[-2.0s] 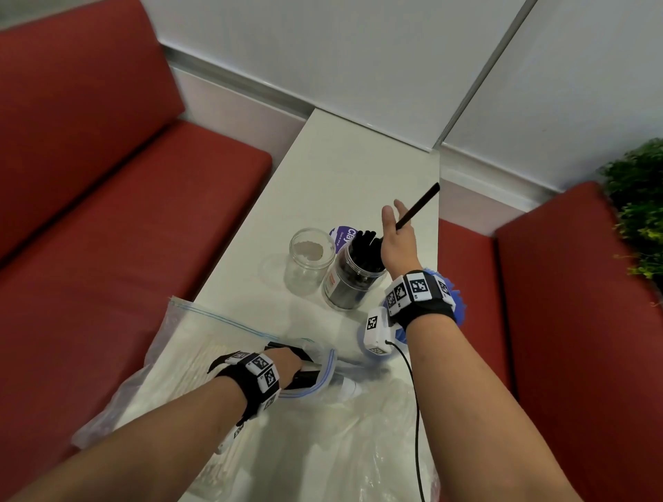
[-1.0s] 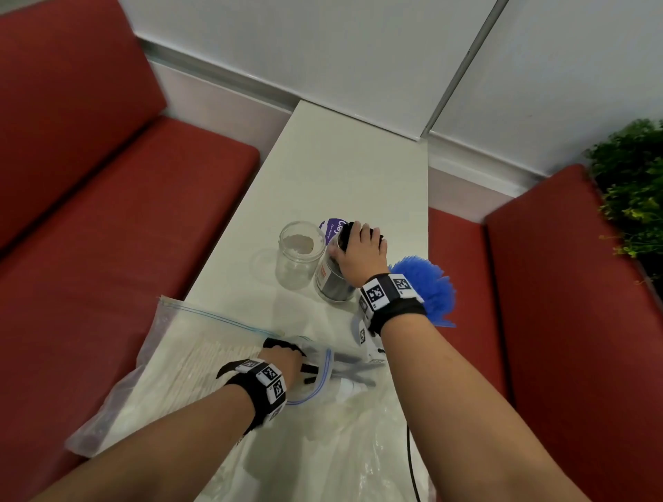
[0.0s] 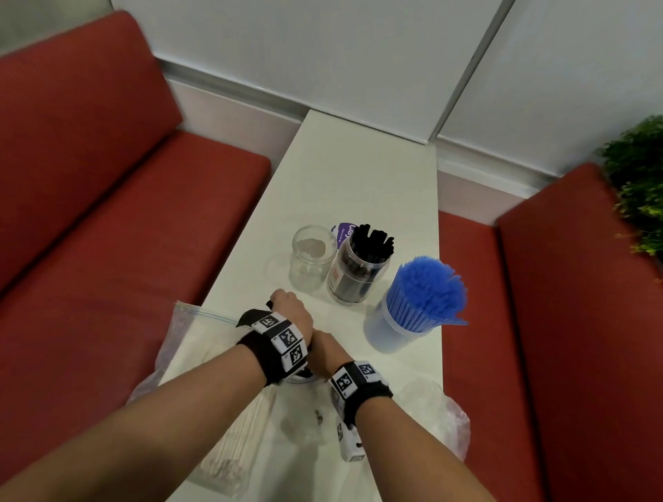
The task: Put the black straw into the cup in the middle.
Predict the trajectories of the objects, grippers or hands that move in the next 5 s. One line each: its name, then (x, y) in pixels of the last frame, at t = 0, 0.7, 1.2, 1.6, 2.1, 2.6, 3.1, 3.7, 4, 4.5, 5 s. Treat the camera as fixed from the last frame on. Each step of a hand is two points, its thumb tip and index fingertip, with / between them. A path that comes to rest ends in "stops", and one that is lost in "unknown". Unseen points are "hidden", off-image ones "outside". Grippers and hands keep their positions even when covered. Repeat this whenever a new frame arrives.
bunch of black straws: (315, 342) (315, 322) (335, 246) (335, 269) (401, 221) (403, 213) (380, 235) hidden hidden hidden hidden
black straw: hidden hidden hidden hidden hidden hidden hidden hidden (298, 366) (311, 327) (393, 227)
clear zip bag with white label: (302, 398) (335, 384) (335, 384) (335, 384) (335, 384) (335, 384) (335, 384) (335, 384) (290, 406) (294, 395) (333, 401)
left hand: (298, 320)/(296, 315) (349, 266)/(352, 256) (322, 272)/(338, 279) (330, 293)/(327, 306) (333, 267)/(343, 266) (342, 268)/(361, 253) (343, 275)/(359, 257) (303, 316)/(301, 322) (285, 372)/(274, 375) (293, 310)/(295, 325) (332, 275)/(333, 302)
right hand: (297, 353)/(300, 344) (299, 302)/(299, 306) (309, 225)/(321, 230) (313, 246)/(323, 256) (397, 176)/(403, 196) (404, 168)/(410, 182) (367, 199)/(378, 202) (320, 264)/(313, 264) (304, 361)/(305, 357) (317, 296)/(313, 293) (413, 192)/(412, 189)

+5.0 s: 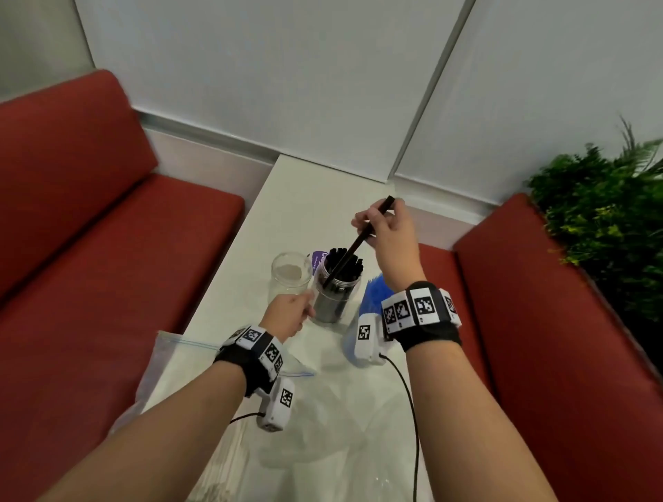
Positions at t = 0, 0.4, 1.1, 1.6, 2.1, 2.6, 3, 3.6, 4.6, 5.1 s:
clear zip bag with white label: (316, 406) (316, 406) (312, 410) (307, 355) (307, 386) (348, 381) (377, 386) (402, 360) (440, 400) (490, 438)
left hand: (309, 291)/(311, 315) (321, 312)/(323, 317) (301, 391)/(294, 382) (281, 319)/(290, 320) (298, 320)/(281, 322) (290, 245)/(293, 264) (374, 242)/(378, 254) (288, 239)/(291, 247) (360, 297)/(378, 301) (457, 335)/(457, 317)
right hand: (371, 214)/(369, 212) (375, 216)/(373, 213) (349, 246)/(346, 232) (310, 291)/(318, 278) (353, 350)/(348, 350) (418, 328)/(430, 363) (368, 336)/(374, 302) (432, 304)/(422, 329) (478, 383)/(468, 387) (457, 409)/(449, 399)

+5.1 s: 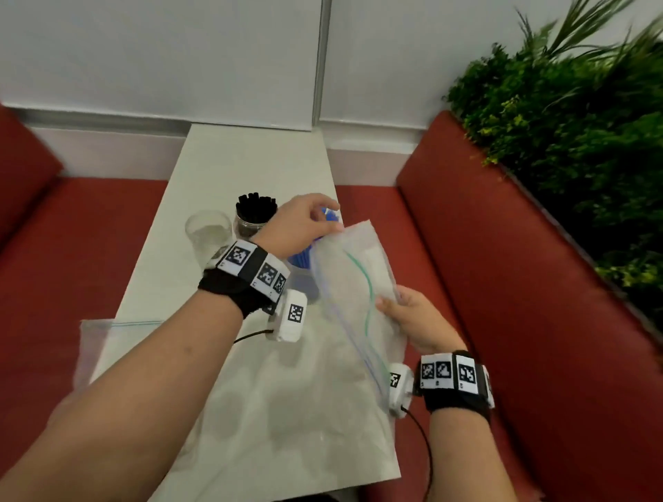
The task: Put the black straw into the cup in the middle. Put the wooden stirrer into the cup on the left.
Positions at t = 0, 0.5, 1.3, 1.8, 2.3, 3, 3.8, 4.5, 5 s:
clear zip bag with white label: (353, 297) (338, 352) (264, 320) (247, 306) stops
zip bag of wooden stirrers: (129, 373) (129, 373) (129, 373) (131, 380) (86, 329) (139, 307) (145, 327) (122, 326) (135, 320)
crumpled clear plastic bag: (337, 409) (361, 389) (332, 335) stops
left hand: (345, 230)/(345, 215) (324, 405)/(333, 363) (264, 340)/(265, 333) (136, 325)/(151, 307) (114, 269)/(110, 258) (160, 253)/(170, 265) (158, 273)/(161, 277) (164, 279)/(167, 287) (140, 294)/(144, 276)
right hand: (369, 301)/(364, 296) (341, 378)/(352, 347) (300, 346)/(293, 331) (180, 319)/(166, 304) (144, 296)/(141, 300) (170, 262)/(166, 268) (145, 286)/(162, 291) (172, 283)/(164, 288) (207, 298)/(213, 292)

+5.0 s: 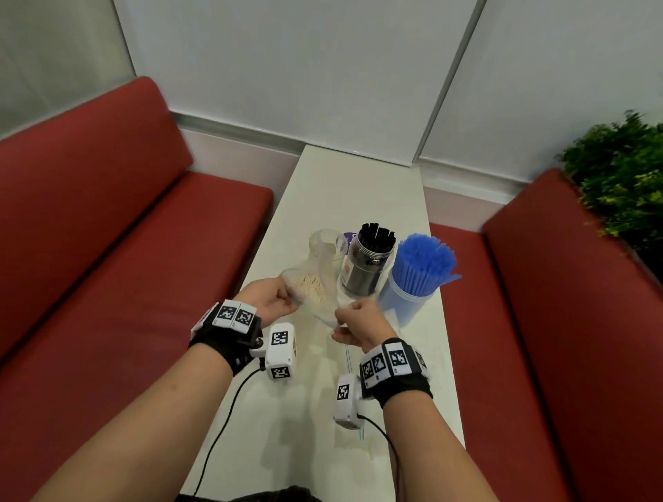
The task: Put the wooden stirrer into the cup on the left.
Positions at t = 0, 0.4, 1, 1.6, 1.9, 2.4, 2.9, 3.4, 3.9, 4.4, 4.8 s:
zip bag of wooden stirrers: (312, 326) (306, 325) (309, 322) (307, 334) (300, 331) (292, 338) (297, 331) (299, 338) (291, 345) (292, 348) (291, 338)
left hand: (287, 298)/(296, 283) (268, 274)/(274, 280) (282, 279)/(290, 302) (285, 299)/(281, 325) (301, 316)/(298, 334) (263, 353)/(279, 346) (282, 294)/(297, 320) (277, 305)/(278, 325) (278, 311)/(285, 320) (280, 310)/(293, 335) (266, 326)/(271, 330)
right hand: (338, 314)/(341, 310) (355, 301)/(350, 292) (345, 284)/(328, 296) (333, 330)/(339, 309) (330, 327)/(328, 319) (315, 330)/(309, 314) (322, 305)/(309, 312) (322, 305)/(315, 320) (309, 299)/(301, 304) (320, 318)/(316, 321) (289, 333)/(306, 298)

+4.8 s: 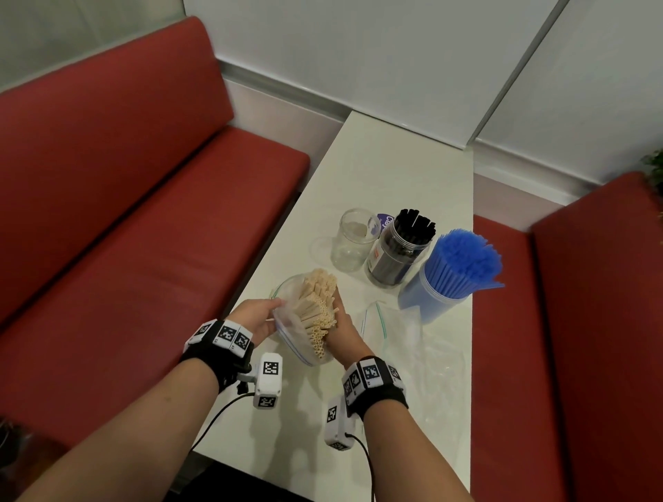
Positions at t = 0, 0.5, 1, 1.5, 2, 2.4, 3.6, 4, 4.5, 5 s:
zip bag of wooden stirrers: (307, 321) (300, 320) (292, 318) (291, 305) (296, 302) (302, 286) (309, 271) (310, 271) (305, 287) (305, 280)
bunch of wooden stirrers: hidden hidden hidden hidden (321, 278) (338, 269) (362, 227) (355, 226) stops
left hand: (284, 303)/(288, 307) (298, 306)/(308, 320) (264, 295)/(279, 306) (267, 289)/(276, 295) (293, 256)/(289, 275) (278, 250)/(291, 266) (282, 241)/(298, 258) (282, 241)/(300, 260) (286, 253)/(309, 278) (286, 247)/(307, 266)
right hand: (305, 315)/(328, 281) (288, 341)/(334, 285) (295, 332)/(298, 308) (304, 299)/(311, 293) (306, 277)/(308, 276) (320, 251)/(322, 267) (355, 193)/(365, 199) (368, 200)/(373, 192) (314, 271)/(333, 266) (327, 249)/(334, 243)

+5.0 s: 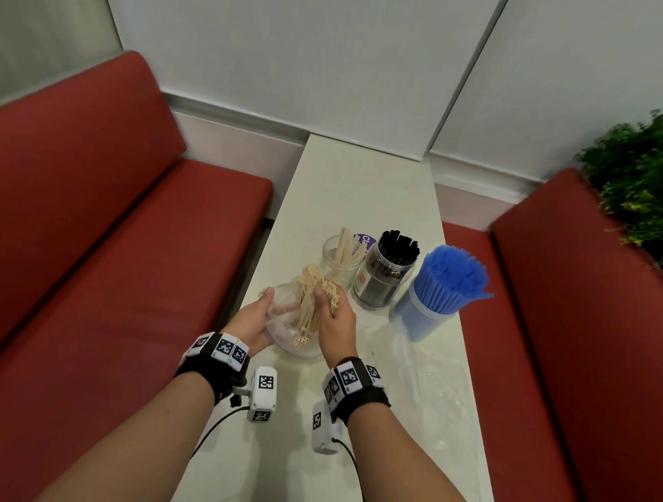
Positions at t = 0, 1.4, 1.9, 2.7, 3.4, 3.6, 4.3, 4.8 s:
zip bag of wooden stirrers: (298, 321) (297, 302) (295, 283) (308, 326) (335, 354) (357, 338) (353, 329) (356, 334)
bunch of wooden stirrers: (324, 302) (359, 210) (335, 251) hidden hidden hidden hidden hidden
bunch of wooden stirrers: hidden hidden hidden (328, 327) (332, 342) (337, 339) (354, 322) (357, 286)
left hand: (272, 289)/(298, 305) (270, 290)/(290, 307) (272, 288)/(287, 303) (280, 303)/(296, 319) (296, 317)/(298, 318) (318, 302)/(321, 298) (302, 313)/(312, 302) (307, 276)/(317, 274)
right hand: (319, 286)/(323, 277) (379, 162)/(381, 163) (342, 220)/(344, 214) (318, 329)/(336, 312) (332, 334)/(338, 325) (335, 332)/(339, 323) (362, 300)/(358, 298) (367, 255)/(362, 252)

